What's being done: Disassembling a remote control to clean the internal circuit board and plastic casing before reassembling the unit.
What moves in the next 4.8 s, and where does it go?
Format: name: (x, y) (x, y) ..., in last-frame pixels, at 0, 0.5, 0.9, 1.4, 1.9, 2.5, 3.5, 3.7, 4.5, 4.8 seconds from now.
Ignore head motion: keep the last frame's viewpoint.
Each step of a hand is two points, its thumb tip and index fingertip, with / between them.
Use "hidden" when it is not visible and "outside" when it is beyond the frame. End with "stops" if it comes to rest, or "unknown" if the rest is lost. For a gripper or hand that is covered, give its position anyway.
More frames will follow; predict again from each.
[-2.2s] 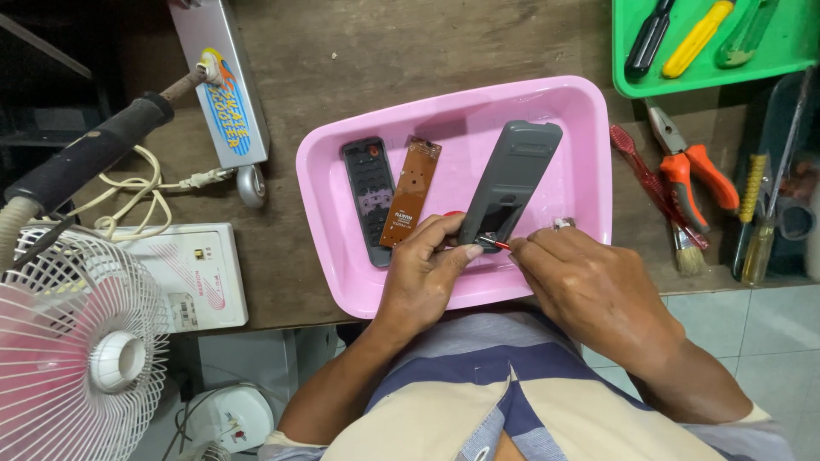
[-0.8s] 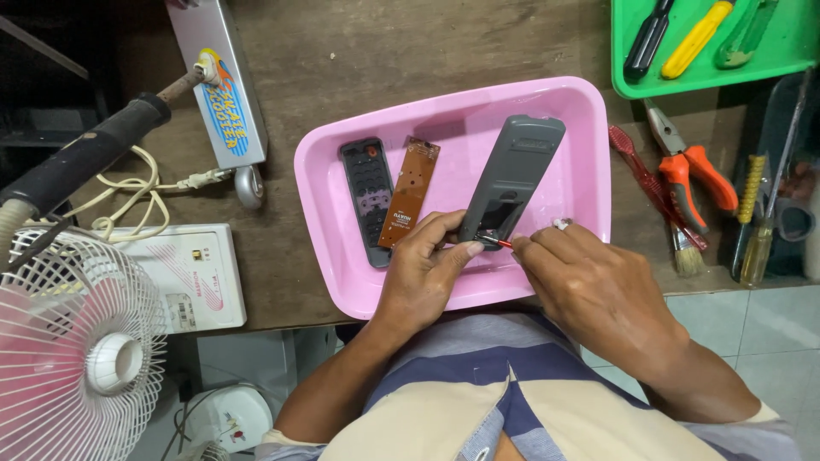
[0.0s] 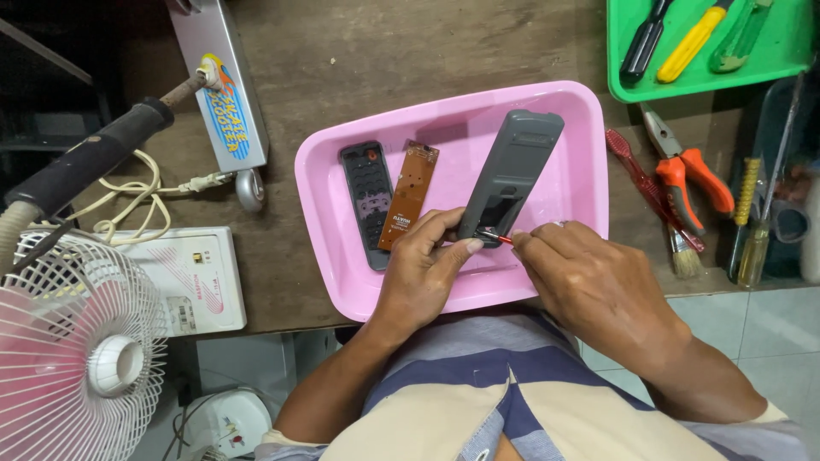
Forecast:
clear and red tester screwdriver: (512, 241) (507, 237) (540, 242) (564, 328) (551, 260) (563, 262) (557, 280) (554, 281) (547, 292) (546, 290)
right hand: (533, 252)/(525, 246) (521, 248)/(514, 239) (541, 267)/(530, 230) (561, 313)/(529, 293) (510, 258)/(518, 234) (514, 245)/(519, 245) (509, 260)/(511, 262) (507, 263)/(508, 263) (495, 274)/(500, 276) (495, 269)/(501, 273)

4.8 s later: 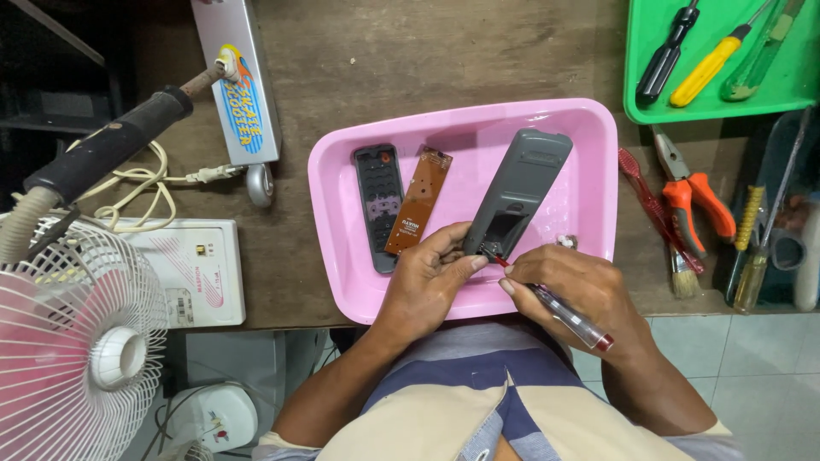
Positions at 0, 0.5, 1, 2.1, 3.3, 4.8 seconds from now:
clear and red tester screwdriver: (553, 303) (573, 294) (568, 299) (570, 303) (559, 294) (552, 301)
right hand: (504, 279)/(509, 284) (526, 274)/(530, 269) (516, 282)/(519, 280) (522, 287)/(523, 288) (516, 278)/(522, 272) (506, 283)/(512, 278)

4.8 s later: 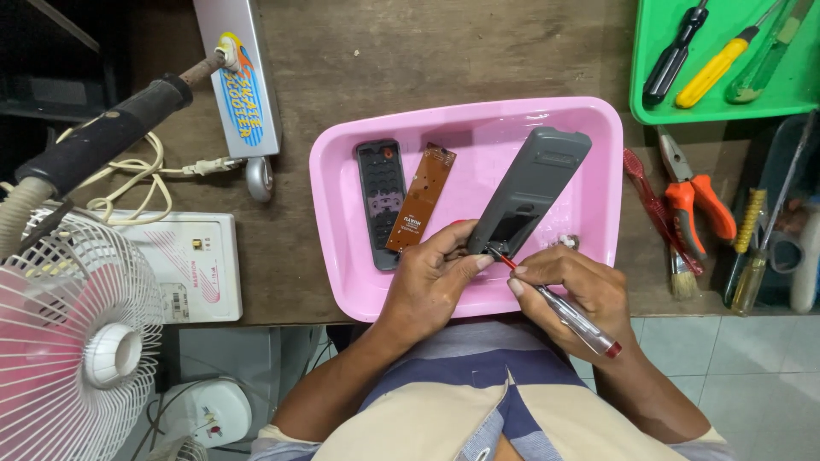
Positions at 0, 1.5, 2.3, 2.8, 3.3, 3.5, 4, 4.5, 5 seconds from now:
gray remote control back casing: (529, 193) (538, 203) (551, 160) outside outside outside outside outside outside
clear and red tester screwdriver: (556, 302) (634, 291) (633, 273) outside outside outside outside outside (816, 145)
left hand: (486, 259)/(492, 221) (492, 281)/(504, 231) (499, 260)/(497, 201) (486, 161)/(553, 136) (519, 36)/(604, 38) (522, 43)/(574, 39) (535, 28)/(582, 52) (547, 43)/(582, 42) (530, 59)/(559, 52)
right hand: (510, 284)/(516, 278) (660, 295)/(592, 223) (635, 298)/(592, 174) (685, 237)/(774, 176) outside outside/(806, 118) (722, 89)/(724, 87) (731, 85)/(726, 95) (665, 90)/(682, 114)

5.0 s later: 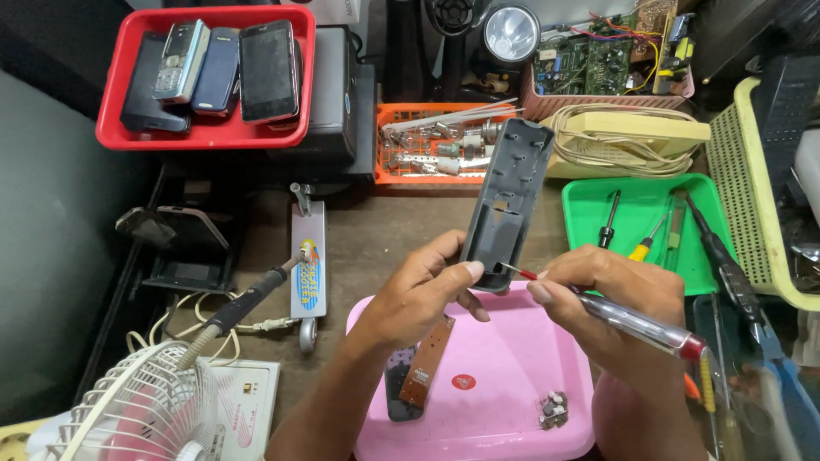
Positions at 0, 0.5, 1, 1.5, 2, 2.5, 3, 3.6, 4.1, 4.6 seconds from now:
gray remote control back casing: (507, 205) (507, 213) (504, 215) (502, 209) (492, 207) (485, 187) (506, 188) (507, 191) (506, 193) (481, 184)
clear and red tester screwdriver: (605, 309) (583, 307) (581, 298) (577, 296) (580, 299) (583, 241) (537, 243) (529, 246) (525, 248) (650, 246)
left hand: (479, 264)/(497, 260) (474, 258)/(488, 267) (476, 259)/(484, 272) (473, 254)/(483, 267) (479, 261)/(489, 261) (478, 259)/(496, 233) (485, 262)/(504, 224) (482, 270)/(503, 235) (483, 273)/(500, 238) (466, 256)/(477, 234)
right hand: (535, 283)/(548, 293) (513, 286)/(526, 289) (518, 282)/(526, 293) (514, 276)/(523, 297) (519, 275)/(524, 285) (542, 236)/(531, 221) (510, 263)/(525, 266) (517, 266)/(523, 263) (517, 267)/(512, 261) (624, 244)/(583, 244)

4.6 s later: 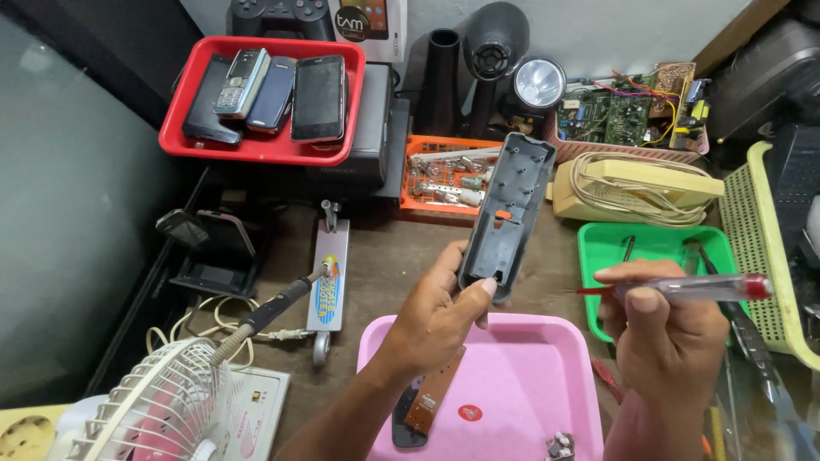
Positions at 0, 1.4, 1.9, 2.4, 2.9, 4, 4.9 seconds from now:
gray remote control back casing: (507, 218) (531, 236) (535, 240) (536, 234) (537, 231) (528, 225) (526, 233)
clear and red tester screwdriver: (666, 289) (615, 345) (617, 345) (614, 336) (617, 337) (605, 334) (645, 347)
left hand: (489, 284)/(500, 264) (508, 306)/(508, 294) (512, 311)/(515, 297) (507, 295)/(516, 291) (510, 295)/(514, 294) (501, 289)/(509, 285) (500, 298)/(517, 287)
right hand: (642, 286)/(601, 283) (558, 332)/(564, 311) (561, 320)/(561, 315) (561, 313)/(557, 308) (563, 313)/(559, 308) (555, 311)/(551, 305) (596, 333)/(587, 322)

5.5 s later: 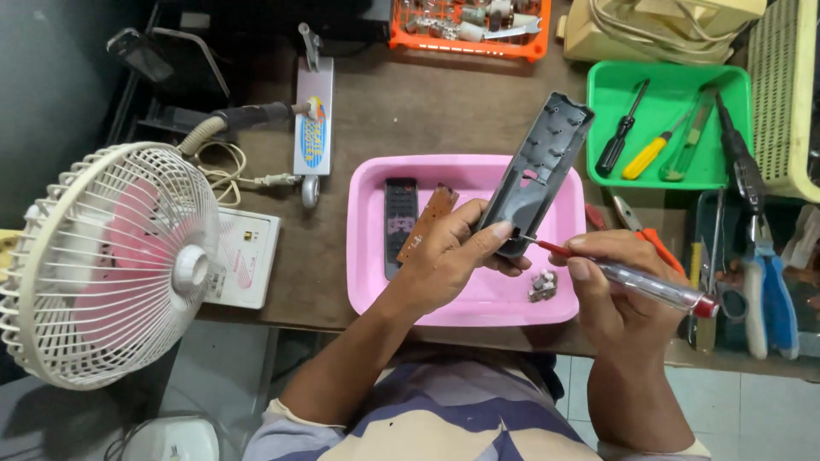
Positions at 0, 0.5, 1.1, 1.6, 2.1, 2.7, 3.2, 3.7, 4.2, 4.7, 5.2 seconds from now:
gray remote control back casing: (536, 175) (527, 191) (528, 227) (556, 254) (520, 230) (505, 222) (515, 223) stops
clear and red tester screwdriver: (620, 273) (572, 304) (582, 291) (604, 222) (595, 226) (608, 219) (598, 226) (605, 259) stops
left hand: (507, 226)/(518, 228) (501, 245)/(511, 246) (511, 278)/(511, 276) (503, 293)/(508, 275) (494, 275)/(490, 245) (505, 278)/(482, 248) (506, 279)/(491, 249) (497, 264)/(488, 238) (472, 250)/(470, 244) stops
right hand: (576, 256)/(578, 244) (537, 279)/(542, 266) (572, 274)/(566, 269) (616, 246)/(628, 206) (594, 225)/(592, 217) (594, 226)/(601, 211) (581, 232)/(593, 214) (691, 195)/(693, 181) outside outside outside

